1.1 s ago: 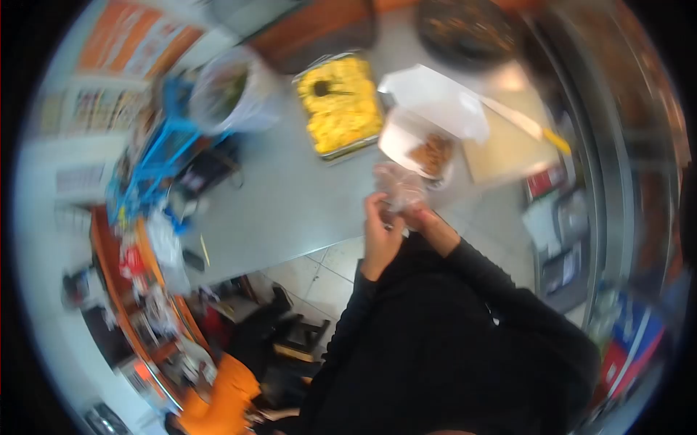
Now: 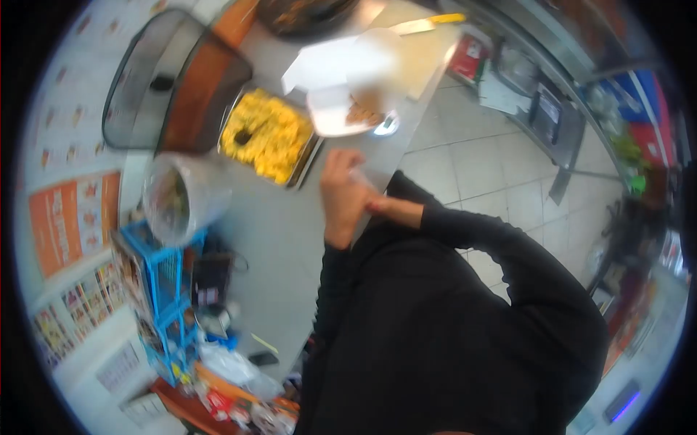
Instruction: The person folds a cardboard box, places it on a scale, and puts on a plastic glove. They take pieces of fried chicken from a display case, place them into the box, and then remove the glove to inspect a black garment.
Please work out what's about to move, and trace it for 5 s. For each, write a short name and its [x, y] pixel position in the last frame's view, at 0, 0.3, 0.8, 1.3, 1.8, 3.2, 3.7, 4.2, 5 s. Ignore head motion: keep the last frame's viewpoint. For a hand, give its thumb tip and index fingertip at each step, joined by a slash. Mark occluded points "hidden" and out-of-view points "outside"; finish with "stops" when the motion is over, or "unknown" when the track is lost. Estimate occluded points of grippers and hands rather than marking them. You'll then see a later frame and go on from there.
clear plastic glove: [363, 183] [333, 187] [302, 199] [258, 239] [267, 248] hidden hidden hidden hidden
left hand: [353, 174]/[354, 157] [322, 177]/[320, 167] [310, 195]/[299, 196] [267, 232]/[257, 239] [391, 311]/[390, 310] [539, 313]/[538, 309] [543, 324]/[542, 321] [520, 391]/[520, 389] [469, 429]/[460, 432]
right hand: [335, 182]/[330, 182] [330, 184]/[314, 179] [300, 197]/[289, 187] [324, 273]/[315, 266] [378, 285]/[373, 283] [471, 337]/[471, 334] [509, 384]/[507, 382] [486, 428]/[475, 427] [471, 428]/[465, 422]

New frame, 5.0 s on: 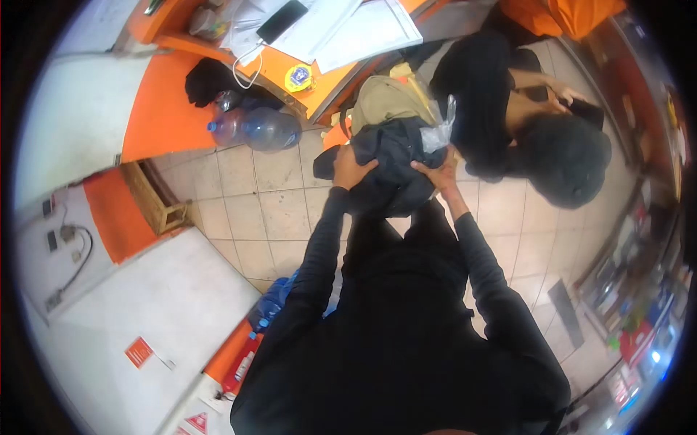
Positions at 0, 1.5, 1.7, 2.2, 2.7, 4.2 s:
black garment: [390, 165] [274, 305] [272, 329] [176, 285] [232, 259] [141, 226]
translucent white plastic bag: [438, 132] [327, 396] [322, 407] [312, 353] [378, 338] [146, 239]
left hand: [374, 162]/[356, 137] [194, 192]/[219, 181] [166, 222]/[191, 216] unknown
right hand: [413, 161]/[446, 143] [316, 349]/[328, 342] [316, 359]/[329, 346] [285, 291]/[314, 244] [322, 335]/[322, 323] [231, 251]/[208, 214]

